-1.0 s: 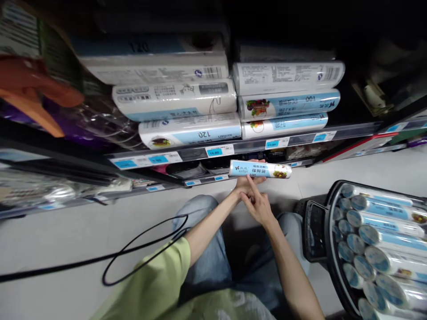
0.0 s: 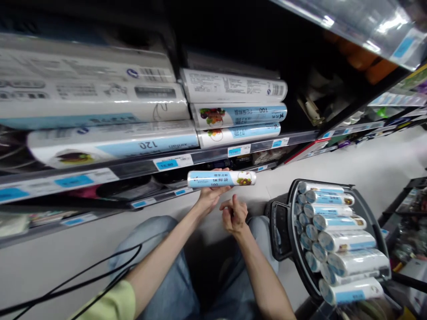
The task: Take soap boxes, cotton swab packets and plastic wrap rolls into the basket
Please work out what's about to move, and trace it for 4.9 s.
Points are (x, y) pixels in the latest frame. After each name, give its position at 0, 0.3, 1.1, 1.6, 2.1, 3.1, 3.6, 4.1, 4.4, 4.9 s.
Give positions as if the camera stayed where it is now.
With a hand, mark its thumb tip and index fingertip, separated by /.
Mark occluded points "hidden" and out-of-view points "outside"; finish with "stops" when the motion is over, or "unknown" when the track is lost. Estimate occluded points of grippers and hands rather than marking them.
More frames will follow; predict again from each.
left hand: (230, 186)/(221, 166) (232, 188)/(222, 168) (228, 186)/(220, 167) (216, 184)/(221, 166) (216, 182)/(220, 165) (223, 192)/(224, 171) (222, 195)/(219, 174) stops
right hand: (223, 210)/(235, 194) (219, 203)/(219, 183) (246, 184)/(259, 174) (251, 180)/(259, 174) (248, 181)/(256, 172) (248, 182)/(251, 172) (240, 187)/(244, 175) stops

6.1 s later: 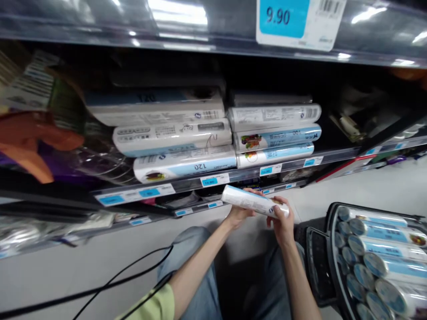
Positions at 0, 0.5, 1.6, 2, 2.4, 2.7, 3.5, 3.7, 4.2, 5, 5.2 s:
white and blue plastic wrap roll: (255, 203) (254, 203) (257, 205) (262, 205) (263, 206) (268, 205) (265, 221) (252, 208) (253, 202) (252, 222) (253, 224)
left hand: (255, 216)/(253, 193) (255, 215)/(254, 193) (256, 214)/(257, 192) (255, 215)/(259, 194) (257, 217)/(259, 197) (257, 216)/(258, 193) (267, 235)/(267, 209) (262, 223)/(254, 197) (262, 213)/(250, 185) (243, 216)/(258, 217) (255, 210)/(260, 215)
right hand: (274, 205)/(275, 199) (275, 207)/(275, 200) (278, 210)/(278, 202) (282, 208)/(283, 199) (284, 207)/(283, 200) (294, 204)/(289, 199) (291, 201)/(282, 196) (291, 202)/(278, 197) (282, 201)/(278, 204) (257, 248)/(255, 239) (278, 212)/(272, 201)

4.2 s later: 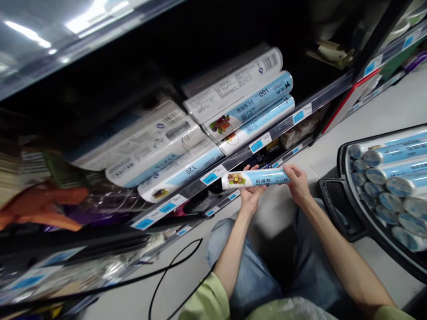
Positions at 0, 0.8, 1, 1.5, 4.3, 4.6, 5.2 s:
white and blue plastic wrap roll: (256, 179) (261, 196) (264, 197) (271, 182) hidden (98, 252) (37, 307)
left hand: (267, 185)/(249, 164) (248, 194)/(267, 189) (261, 185)/(270, 187) (239, 182)/(263, 172) unknown
right hand: (283, 166)/(282, 171) (272, 215)/(271, 208) (280, 178)/(275, 170) (290, 171)/(287, 161) unknown

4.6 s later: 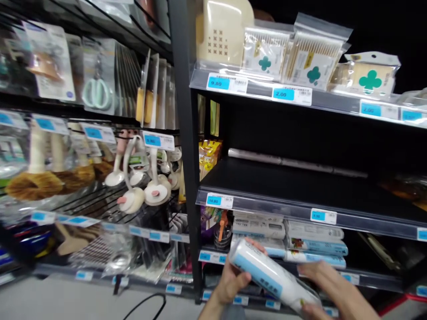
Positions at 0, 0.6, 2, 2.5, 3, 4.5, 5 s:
white and blue plastic wrap roll: (274, 278) (228, 278) hidden hidden (251, 272) (240, 257) (238, 250)
white and blue plastic wrap roll: (254, 156) (255, 156) (243, 161) (242, 161) (256, 162) (251, 160) (251, 161)
left hand: (244, 277)/(249, 245) (204, 284)/(209, 250) unknown

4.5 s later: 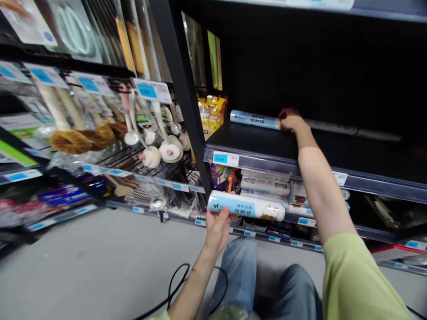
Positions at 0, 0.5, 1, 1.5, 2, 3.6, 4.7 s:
white and blue plastic wrap roll: (246, 207) (244, 202) (235, 203) (240, 206) (247, 211) (381, 146) (380, 144)
right hand: (280, 124)/(277, 119) (282, 124)/(277, 118) (283, 113)/(281, 108) (274, 121)/(273, 113) (275, 102)/(275, 99) (390, 145)/(382, 140) (379, 148)/(371, 133)

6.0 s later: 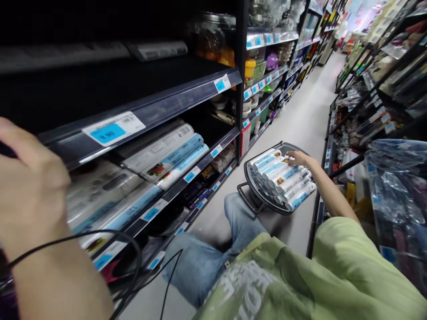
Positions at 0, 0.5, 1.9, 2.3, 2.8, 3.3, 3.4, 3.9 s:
white and blue plastic wrap roll: (277, 168) (281, 169) (264, 159) (205, 212) (198, 227) stops
right hand: (288, 162)/(285, 157) (282, 167)/(283, 157) (269, 162)/(277, 148) (217, 203)/(221, 193) (217, 204)/(213, 199) (221, 205)/(217, 199) stops

